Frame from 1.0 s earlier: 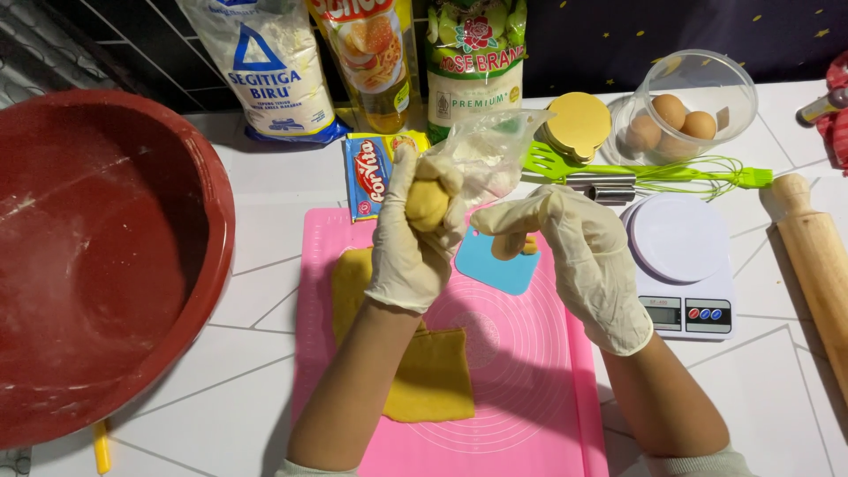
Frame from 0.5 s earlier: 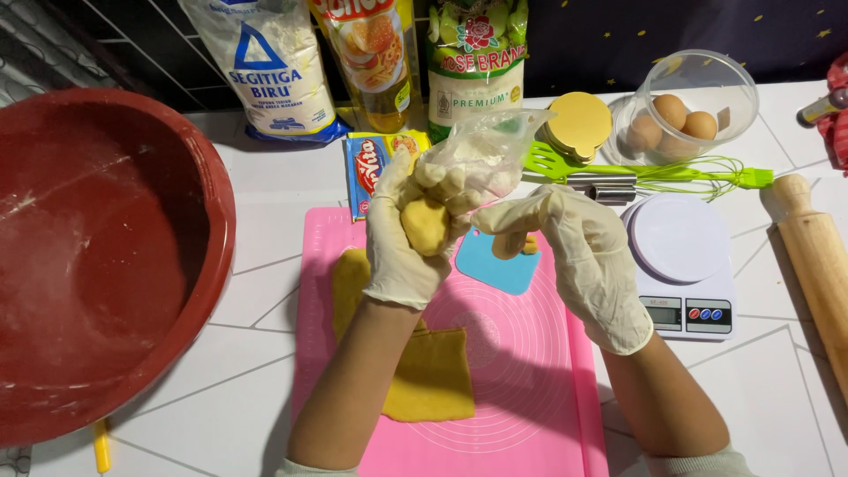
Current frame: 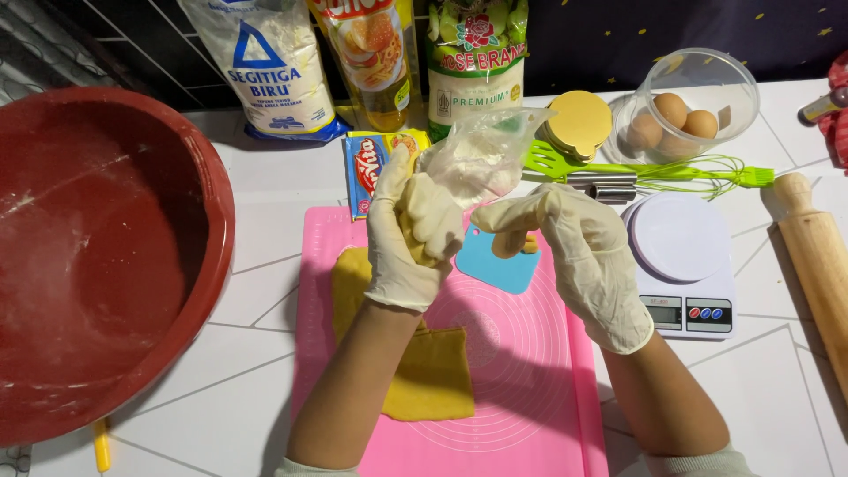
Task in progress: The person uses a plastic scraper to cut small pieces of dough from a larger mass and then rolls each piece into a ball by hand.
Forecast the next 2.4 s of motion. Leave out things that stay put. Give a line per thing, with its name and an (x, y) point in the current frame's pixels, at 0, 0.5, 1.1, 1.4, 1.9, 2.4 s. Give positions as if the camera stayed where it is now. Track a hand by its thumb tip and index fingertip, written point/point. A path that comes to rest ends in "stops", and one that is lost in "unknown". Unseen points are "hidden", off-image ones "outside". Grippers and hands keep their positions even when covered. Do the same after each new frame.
small yellow dough ball: (416, 241) (428, 224) (444, 244) (454, 255) (455, 272) (460, 284)
left hand: (393, 152)/(420, 203) (406, 159)/(432, 136) (392, 164)/(461, 124) (418, 158)/(500, 136) (411, 193)/(494, 173) (419, 208)/(492, 188)
right hand: (534, 193)/(487, 229) (495, 209)/(489, 236) (421, 332)/(424, 232) (442, 343)/(448, 257) (456, 358)/(440, 306) (458, 370)/(442, 307)

